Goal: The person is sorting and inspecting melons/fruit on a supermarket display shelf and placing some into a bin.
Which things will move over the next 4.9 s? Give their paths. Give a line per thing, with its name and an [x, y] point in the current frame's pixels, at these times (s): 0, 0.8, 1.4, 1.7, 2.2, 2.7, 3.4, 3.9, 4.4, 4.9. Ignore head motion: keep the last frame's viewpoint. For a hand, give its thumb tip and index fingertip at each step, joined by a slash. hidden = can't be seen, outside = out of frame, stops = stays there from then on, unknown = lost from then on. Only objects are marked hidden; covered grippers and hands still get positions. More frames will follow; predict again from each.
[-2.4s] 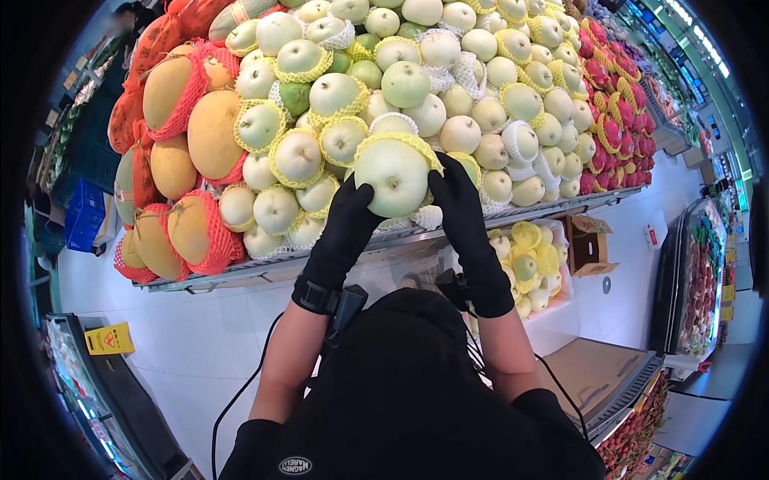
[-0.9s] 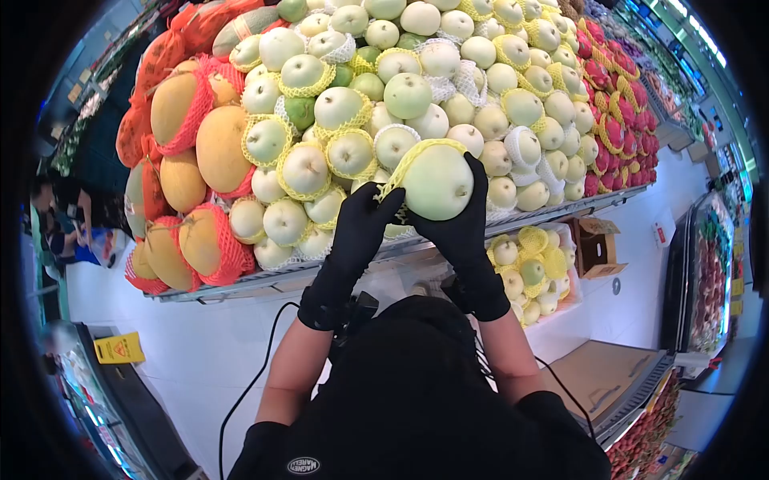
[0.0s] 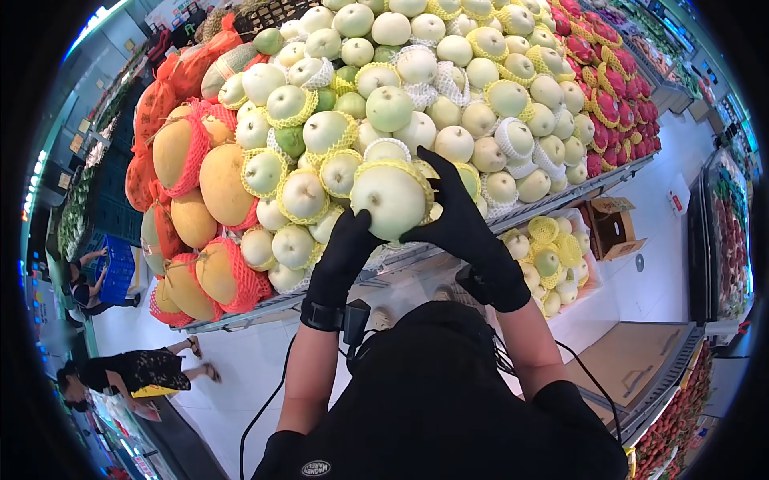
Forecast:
pale green melon in yellow foam net: [390, 199] [373, 192] [418, 194] [408, 201] [400, 192] [409, 195] [350, 223] [369, 205] [449, 131] [445, 96]
left hand: [362, 213]/[375, 192] [356, 218]/[355, 179] [408, 221]/[364, 170] [425, 235]/[390, 171] [415, 222]/[375, 166] [396, 220]/[379, 181] [322, 241]/[316, 206] [358, 212]/[358, 183] [422, 134]/[419, 121] [407, 120]/[412, 115]
right hand: [402, 229]/[422, 156] [415, 201]/[415, 195] [433, 189]/[429, 164] [439, 171]/[413, 156] [428, 176]/[411, 160] [442, 181]/[416, 171] [376, 212]/[371, 202] [357, 251]/[359, 175] [446, 154]/[459, 102] [448, 110]/[450, 73]

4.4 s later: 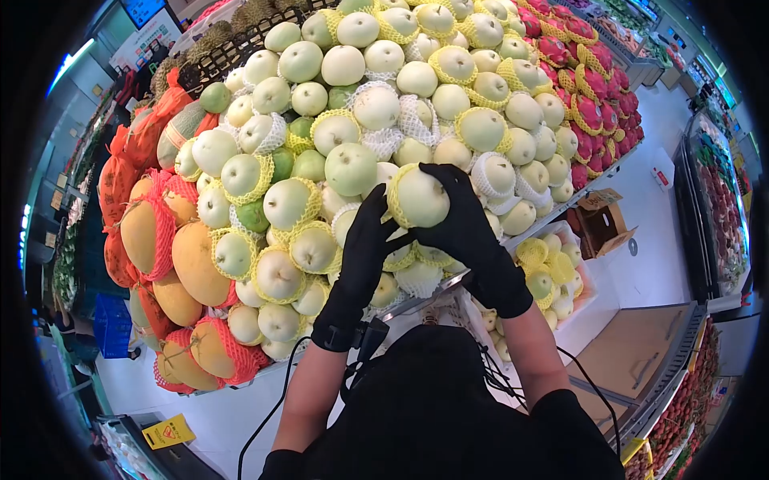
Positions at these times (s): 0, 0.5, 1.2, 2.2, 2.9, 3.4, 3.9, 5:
pale green melon in yellow foam net: [419, 196] [412, 143] [415, 151] stops
left hand: [388, 216]/[384, 191] [369, 197]/[375, 183] [328, 245]/[336, 228] [276, 347]/[274, 354] [335, 337]/[338, 362] [440, 329]/[443, 346] [460, 321]/[467, 333] [453, 329]/[460, 331]
right hand: [418, 231]/[427, 168] [416, 166]/[413, 119] [421, 171]/[431, 119] [435, 304]/[447, 309] [505, 363]/[503, 361] [530, 341]/[530, 348] [542, 338]/[547, 329] [527, 343]/[535, 321]

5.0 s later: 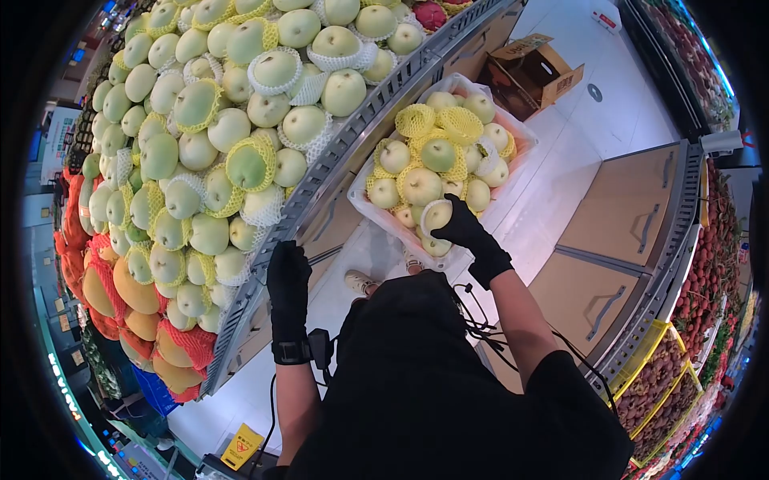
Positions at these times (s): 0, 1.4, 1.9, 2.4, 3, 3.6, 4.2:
creamy white melon: [440, 216] [271, 238] [208, 257] [169, 279] [141, 284] [145, 280] [142, 292]
white foam net sleeve: [428, 218] [251, 266] [212, 286] [186, 298] [142, 295] [163, 301] [178, 325]
left hand: [283, 249]/[294, 248] [268, 279]/[234, 242] [207, 292]/[190, 256] [166, 301]/[163, 274] [157, 307]/[130, 291] [157, 309]/[145, 289] [165, 321]/[157, 305]
right hand: [428, 231]/[435, 201] [275, 269]/[268, 202] [203, 261]/[214, 235] [171, 287]/[169, 255] [144, 308]/[139, 258] [155, 305]/[134, 260] [157, 314]/[126, 273]

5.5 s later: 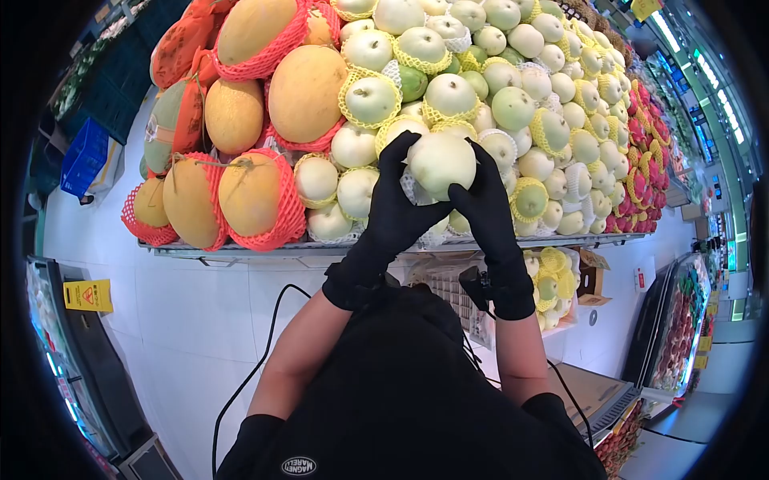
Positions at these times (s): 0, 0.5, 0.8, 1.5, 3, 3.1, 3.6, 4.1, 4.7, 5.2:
creamy white melon: [441, 164] [465, 164] [470, 169] [476, 176] [469, 187] [465, 187] [449, 186] [450, 177] [451, 178] [443, 166]
white foam net sleeve: [416, 192] [425, 183] [428, 185] [439, 189] hidden hidden hidden [434, 231] [429, 226] [423, 228]
left hand: [455, 204]/[412, 137] [463, 207]/[436, 138] [461, 209]/[437, 142] [467, 212]/[451, 142] [465, 220]/[444, 154] [465, 224]/[440, 153] [444, 215]/[422, 152] [446, 217]/[420, 147] [447, 223]/[428, 150] [407, 167]/[420, 149]
right hand: [447, 185]/[465, 146] [455, 196]/[461, 161] [481, 182]/[467, 158] [457, 204]/[504, 142] [451, 223]/[492, 155] [451, 226]/[489, 157] [438, 226]/[469, 156] [444, 217]/[476, 149] [483, 186]/[486, 150] [469, 190]/[479, 151]

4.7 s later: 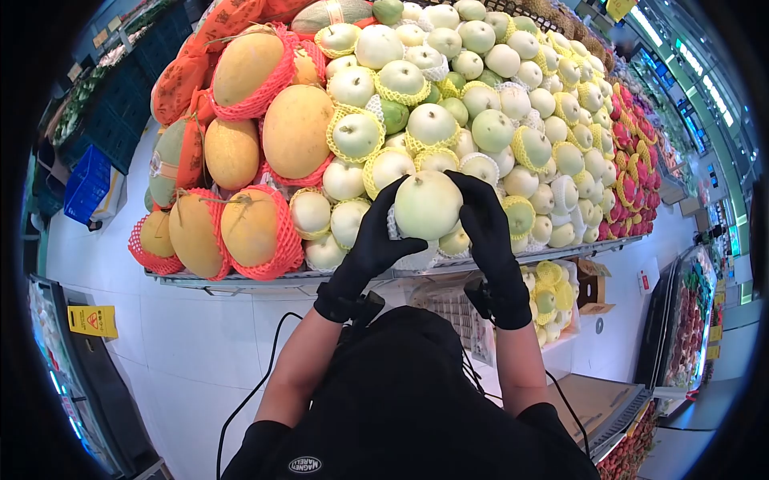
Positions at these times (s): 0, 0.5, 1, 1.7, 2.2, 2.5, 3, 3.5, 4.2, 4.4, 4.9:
creamy white melon: [428, 205] [421, 195] [432, 198] [427, 188] [421, 188] [427, 200] [501, 187] [502, 177] [524, 165] [533, 159] [515, 164]
white foam net sleeve: [411, 251] [407, 253] [409, 253] [401, 252] [403, 246] [406, 255] [415, 202] [465, 173] [505, 135] [519, 140] [500, 147]
left hand: [427, 247]/[406, 181] [388, 198]/[400, 180] [398, 197]/[409, 183] [388, 180]/[423, 184] [380, 183]/[407, 181] [385, 199]/[406, 188] [409, 206]/[413, 166] [462, 180]/[456, 131] [485, 180]/[508, 137] [504, 174]/[515, 135] [504, 165]/[491, 146]
right hand: [456, 210]/[458, 177] [444, 215]/[452, 178] [420, 226]/[456, 162] [455, 178]/[449, 170] [437, 206]/[446, 165] [415, 236]/[443, 164] [488, 209]/[511, 170] [500, 197]/[504, 163] [520, 186]/[537, 142] [522, 179]/[547, 139] [509, 189]/[530, 142]

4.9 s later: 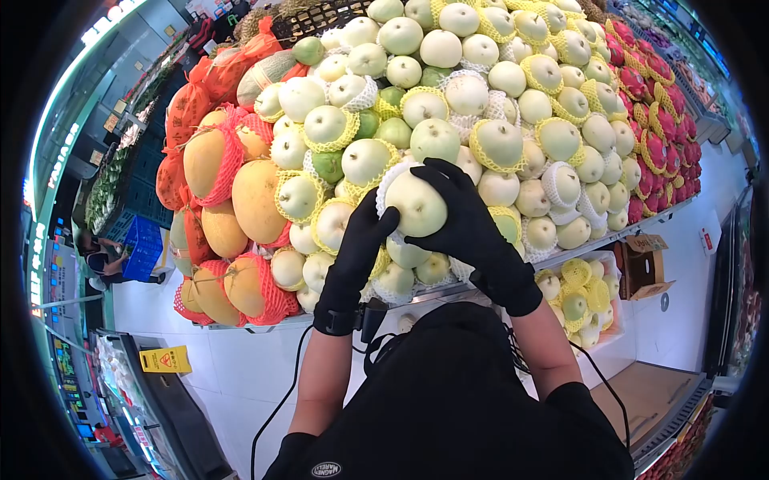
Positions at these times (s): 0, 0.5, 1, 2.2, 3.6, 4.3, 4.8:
creamy white melon: [416, 202] [399, 201] [407, 211] [410, 214] [539, 139] [523, 109] [530, 111]
white foam net sleeve: [388, 188] [392, 190] [401, 192] [408, 191] [525, 136] [512, 109] [523, 115]
left hand: [397, 209]/[394, 183] [376, 223]/[381, 205] [392, 219]/[400, 195] [406, 230]/[394, 193] [439, 181]/[445, 167] [399, 200]/[410, 188] [373, 205]/[390, 203]
right hand: [412, 235]/[420, 170] [434, 190]/[435, 175] [439, 202]/[440, 187] [428, 199]/[431, 194] [531, 166]/[546, 111] [514, 117]/[526, 87] [557, 108]/[558, 111]

